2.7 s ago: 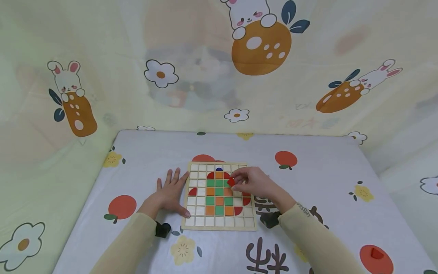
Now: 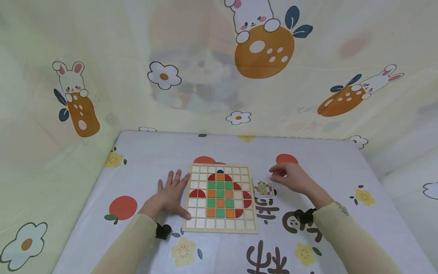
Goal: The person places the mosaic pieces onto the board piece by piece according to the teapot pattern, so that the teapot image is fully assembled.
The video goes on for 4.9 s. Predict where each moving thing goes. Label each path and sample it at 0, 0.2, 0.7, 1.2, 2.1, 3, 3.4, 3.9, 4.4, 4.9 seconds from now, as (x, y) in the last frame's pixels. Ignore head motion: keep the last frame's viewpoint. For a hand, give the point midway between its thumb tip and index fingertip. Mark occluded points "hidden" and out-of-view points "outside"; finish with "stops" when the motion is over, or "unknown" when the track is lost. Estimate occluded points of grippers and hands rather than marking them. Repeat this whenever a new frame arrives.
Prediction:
teapot pattern card: (264, 188) (264, 188) (265, 186) (269, 176) (265, 176) stops
right hand: (275, 175) (280, 180) (279, 183) (283, 176) (305, 177) (407, 244) (381, 256) (381, 257) (384, 258) unknown

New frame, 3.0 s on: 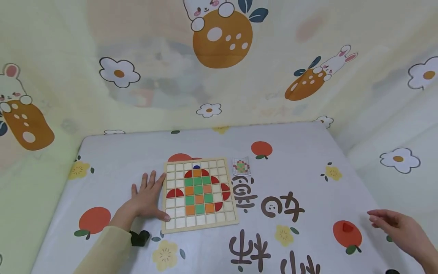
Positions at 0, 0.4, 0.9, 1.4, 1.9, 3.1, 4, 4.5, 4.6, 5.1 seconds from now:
red quarter-circle mosaic piece: (347, 227) (348, 227) (348, 227) (348, 226) hidden (226, 195) (190, 202) (182, 201) (181, 201) (178, 202)
right hand: (369, 212) (348, 226) stops

